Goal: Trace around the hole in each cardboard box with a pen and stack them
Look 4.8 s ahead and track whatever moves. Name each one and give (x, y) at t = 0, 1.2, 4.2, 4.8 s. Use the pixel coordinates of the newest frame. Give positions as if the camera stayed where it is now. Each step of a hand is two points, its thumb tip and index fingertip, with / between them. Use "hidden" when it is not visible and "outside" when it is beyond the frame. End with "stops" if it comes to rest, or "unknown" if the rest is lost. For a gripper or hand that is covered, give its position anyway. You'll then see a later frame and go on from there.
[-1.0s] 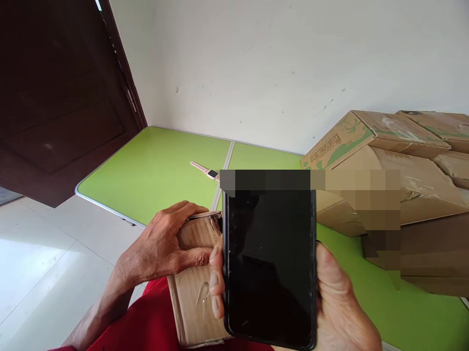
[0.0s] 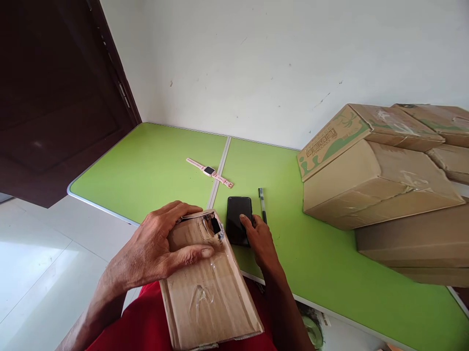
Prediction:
wide cardboard box with torn corner: (207, 283) (222, 219) (352, 230) (352, 230)
narrow cardboard box with round hole: (416, 246) (416, 246) hidden (191, 206)
left hand: (214, 249)/(210, 217) (185, 211)/(187, 192) unknown
right hand: (241, 214)/(241, 219) (274, 250)/(240, 217) unknown

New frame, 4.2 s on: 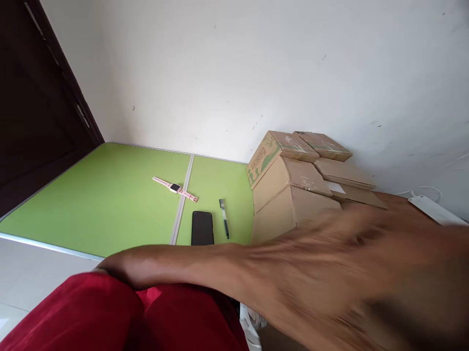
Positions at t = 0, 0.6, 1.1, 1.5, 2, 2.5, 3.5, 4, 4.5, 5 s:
black and clear pen: (224, 218) (224, 218) (224, 218) (224, 218) (224, 218) (224, 218) (224, 218) (224, 218) (222, 218) (232, 199)
narrow cardboard box with round hole: hidden (164, 233) (177, 246) (174, 242) (152, 246) (154, 233) (156, 241) stops

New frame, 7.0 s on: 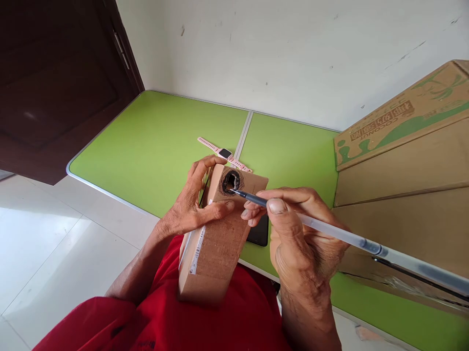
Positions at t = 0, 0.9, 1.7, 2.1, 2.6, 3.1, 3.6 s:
black and clear pen: hidden hidden hidden hidden (404, 207) (305, 198) (297, 195)
left hand: (234, 204)/(227, 164) (234, 205)/(227, 163) (239, 211)/(231, 164) (236, 212)/(232, 164) (235, 210)/(225, 163) (218, 201)/(208, 162) (221, 200)/(210, 162)
right hand: (266, 195)/(259, 195) (266, 196)/(259, 198) (263, 198)/(260, 196) (254, 197)/(252, 195) (375, 183)/(364, 195) (299, 204)/(298, 214) (262, 217)/(277, 219)

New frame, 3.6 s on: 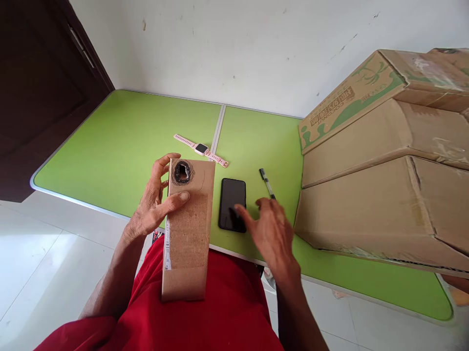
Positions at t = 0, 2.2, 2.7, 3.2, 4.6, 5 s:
black smartphone: (232, 205) (204, 204) (211, 203) (238, 202) (242, 207) (240, 207)
right hand: (240, 206)/(253, 206) (236, 181)/(202, 197) (238, 185)/(201, 188) (264, 182)/(224, 183) (248, 202)/(249, 208) (252, 206)/(250, 203)

